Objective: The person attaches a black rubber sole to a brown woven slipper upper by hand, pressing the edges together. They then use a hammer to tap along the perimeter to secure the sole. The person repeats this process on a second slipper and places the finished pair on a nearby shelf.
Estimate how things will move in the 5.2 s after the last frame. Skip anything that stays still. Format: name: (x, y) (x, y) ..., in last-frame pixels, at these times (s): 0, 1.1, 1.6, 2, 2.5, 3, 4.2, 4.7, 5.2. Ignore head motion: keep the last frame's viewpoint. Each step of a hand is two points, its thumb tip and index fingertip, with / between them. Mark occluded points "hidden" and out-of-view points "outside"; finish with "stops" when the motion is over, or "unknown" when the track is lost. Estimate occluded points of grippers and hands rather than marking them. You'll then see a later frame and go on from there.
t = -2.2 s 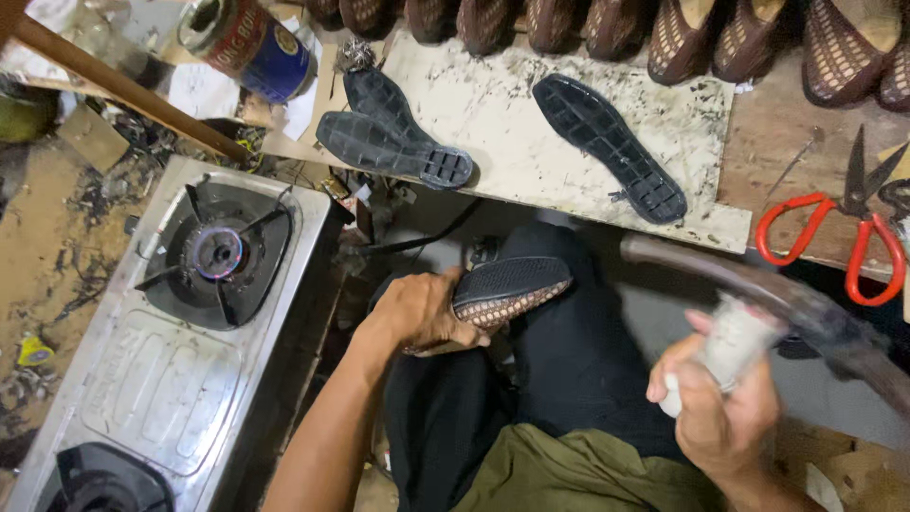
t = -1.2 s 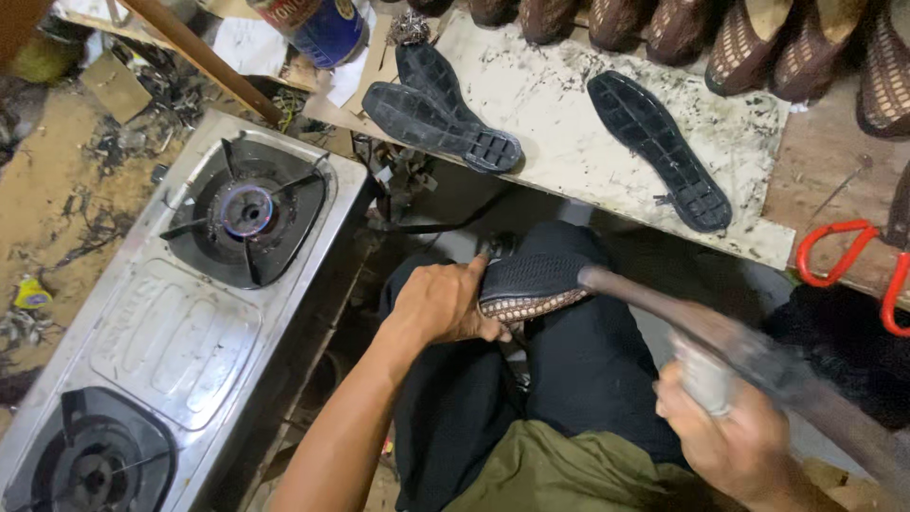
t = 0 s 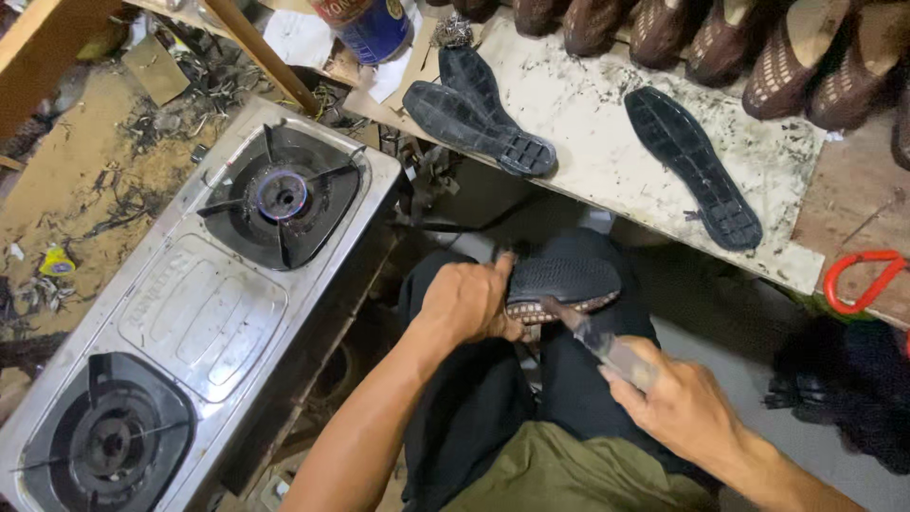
hammer with white wrapped handle: (614, 353) (855, 432) (671, 348) (667, 323) (584, 325) (552, 336) (649, 406) (630, 370) (690, 331)
brown woven slipper with black sole: (552, 289) (547, 295) (550, 302) (523, 304) (518, 281) (525, 289) (529, 312) (529, 314) (533, 332)
left hand: (515, 327)/(501, 258) (512, 339)/(499, 270) (516, 342)/(507, 266) (487, 353)/(451, 289) (479, 326)/(454, 282) (483, 340)/(458, 289) (483, 364)/(466, 314) (479, 368)/(462, 318) (482, 392)/(464, 332)
right hand: (625, 383)/(640, 357) (737, 409)/(739, 367) (653, 386)/(668, 381) (657, 364)/(684, 364) (552, 363)/(546, 322) (563, 369)/(561, 333) (602, 388)/(604, 354) (623, 393)/(632, 357) (682, 376)/(700, 344)

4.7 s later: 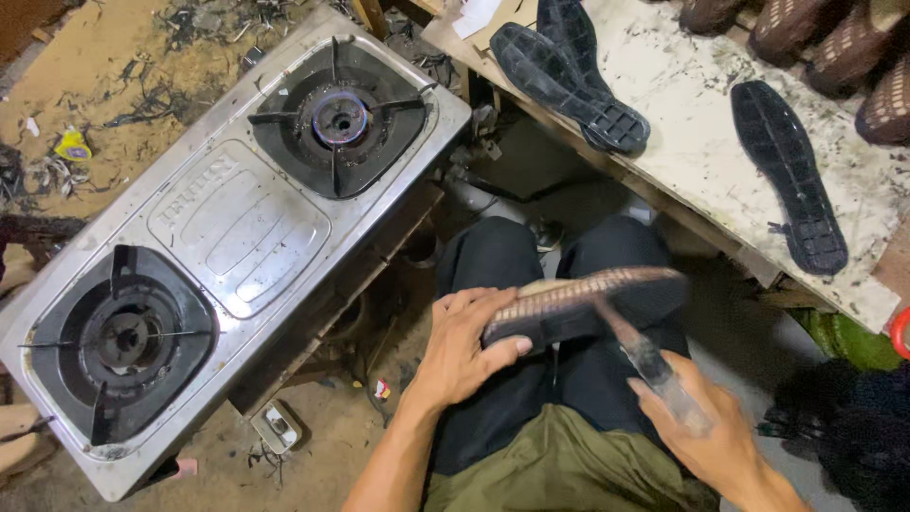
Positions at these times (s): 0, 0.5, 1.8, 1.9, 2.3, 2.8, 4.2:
hammer with white wrapped handle: (661, 380) (736, 354) outside stops
brown woven slipper with black sole: (583, 306) (583, 324) (566, 415) (587, 385) (653, 420) (644, 414) (561, 389)
left hand: (521, 349)/(509, 295) (520, 374)/(510, 310) (543, 465)/(550, 370) (556, 457)/(542, 353) (570, 422)/(599, 375) (565, 416)/(595, 382) (549, 390)/(558, 370)
right hand: (650, 400)/(663, 367) (718, 397)/(740, 369) (667, 403)/(657, 351) (646, 431)/(665, 351) (674, 444)/(655, 361) (664, 432)/(640, 360) (825, 314)/(857, 292)

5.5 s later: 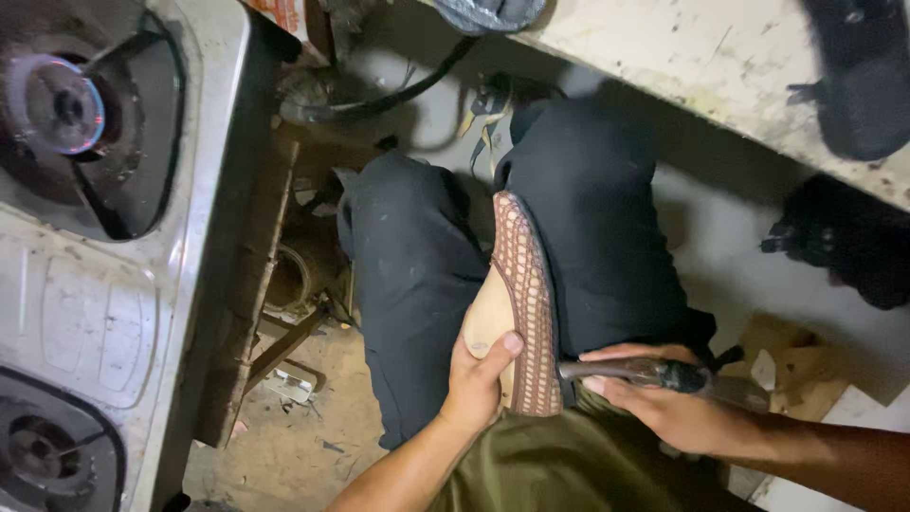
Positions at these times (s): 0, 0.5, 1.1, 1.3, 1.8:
hammer with white wrapped handle: (675, 377) (684, 386) outside outside outside
brown woven slipper with black sole: (518, 310) (513, 316) (511, 364) (513, 372) (592, 337)
left hand: (516, 337)/(509, 297) (488, 329)/(513, 307) (482, 385)/(515, 320) (493, 405)/(517, 318) (552, 475)/(542, 346)
right hand: (597, 379)/(580, 364) (613, 374)/(600, 340) outside outside (571, 430)/(621, 312)

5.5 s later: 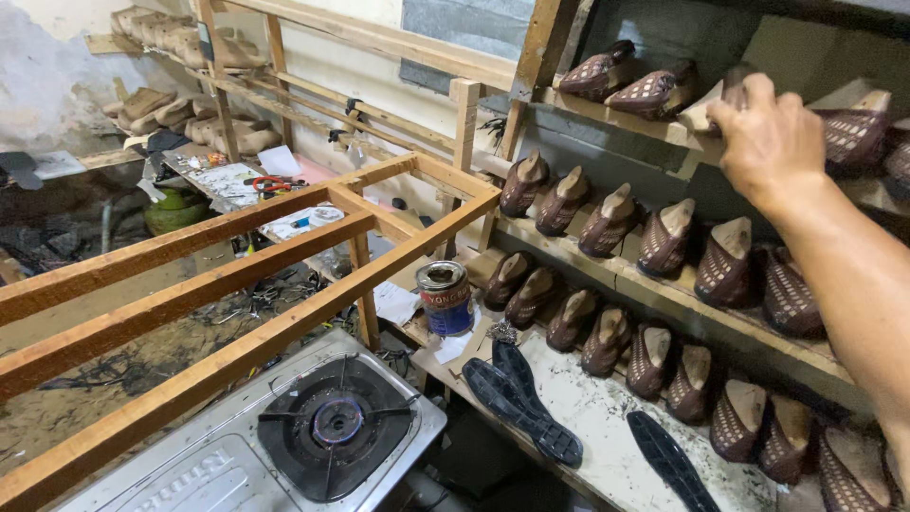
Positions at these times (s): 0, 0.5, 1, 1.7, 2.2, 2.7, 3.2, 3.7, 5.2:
brown woven slipper upper on last: (715, 105) (750, 140) outside outside outside outside outside outside outside
black rubber sole: (671, 462) (671, 462) (671, 462) (671, 462) (671, 462) (671, 462) (671, 462) (676, 495) outside
right hand: (734, 143)/(715, 118) (760, 183)/(742, 159) outside (649, 502)/(665, 479) outside outside outside outside/(674, 483) outside

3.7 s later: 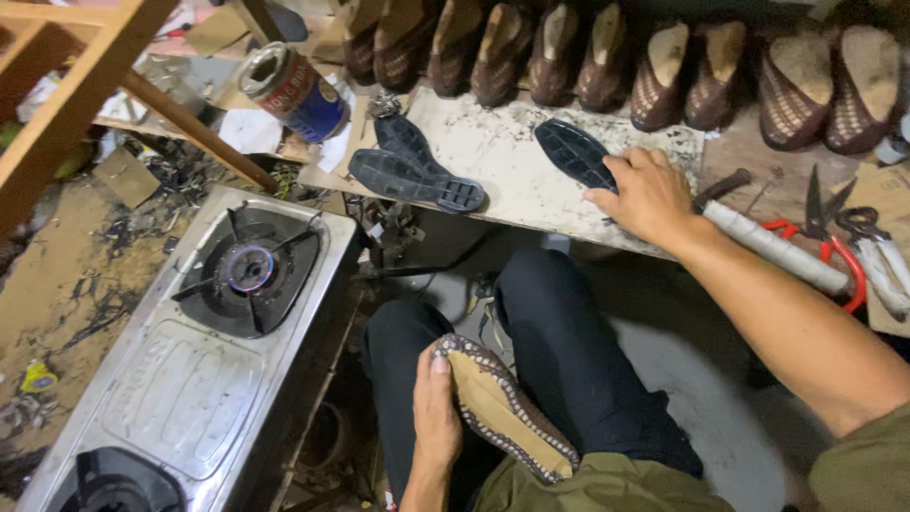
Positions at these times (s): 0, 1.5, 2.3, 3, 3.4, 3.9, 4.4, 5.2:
brown woven slipper upper on last: (500, 410) (469, 380) (478, 404) (486, 428) (484, 433) (482, 452) (501, 449) (508, 360)
black rubber sole: (594, 165) (511, 417) (495, 434) (474, 463) (473, 469) (470, 488) (501, 476) (525, 383)
left hand: (437, 359)/(453, 341) (474, 394)/(461, 346) (457, 411)/(453, 373) (445, 443)/(445, 424) (445, 460)/(442, 443) (431, 477)/(418, 480) (473, 479)/(452, 456) (508, 432)/(483, 396)
right hand: (588, 193)/(601, 155) (548, 423)/(537, 417) (537, 454)/(525, 446) (509, 481)/(508, 482) (500, 487)/(504, 486) (510, 484)/(517, 487) (534, 480)/(538, 469) (548, 375)/(545, 334)

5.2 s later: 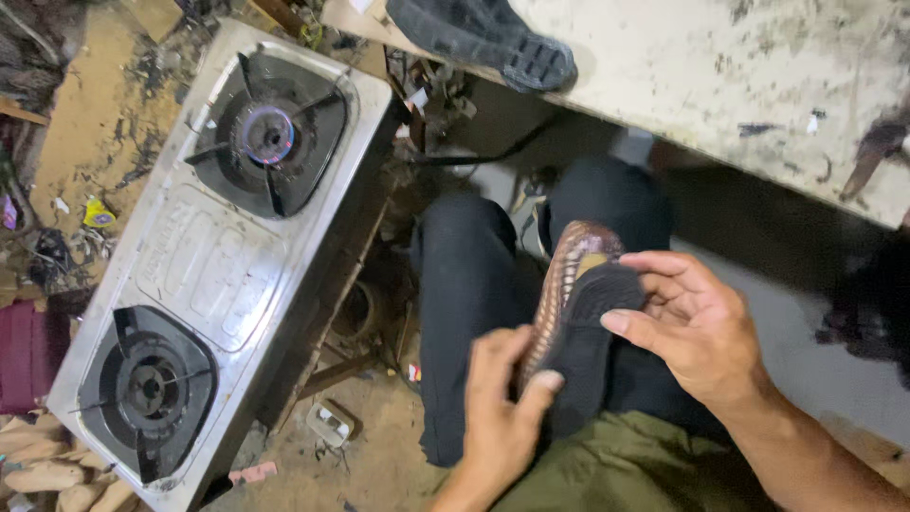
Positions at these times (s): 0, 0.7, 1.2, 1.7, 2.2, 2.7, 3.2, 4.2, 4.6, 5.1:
brown woven slipper upper on last: (564, 299) (556, 299) (549, 294) (558, 330) (561, 361) (536, 358) (543, 383) (511, 389) (512, 393) (507, 404)
black rubber sole: (586, 341) (569, 343) (569, 332) (572, 372) (566, 404) (529, 383) (523, 402) (506, 429) (519, 428) (508, 439)
left hand: (548, 379)/(526, 335) (550, 296)/(533, 280) (546, 278)/(516, 250) (565, 326)/(556, 270) (555, 385)/(550, 332) (530, 399)/(517, 359) (529, 424)/(524, 380) (513, 446)/(501, 419) (510, 430)/(479, 409) (504, 443)/(474, 430)
right hand: (612, 326)/(618, 274) (597, 312)/(604, 282) (600, 306)/(611, 284) (596, 343)/(609, 317) (563, 392)/(580, 364) (541, 396)/(562, 364) (546, 423)/(562, 395) (529, 423)/(549, 417) (540, 439)/(568, 423) (536, 432)/(564, 420)

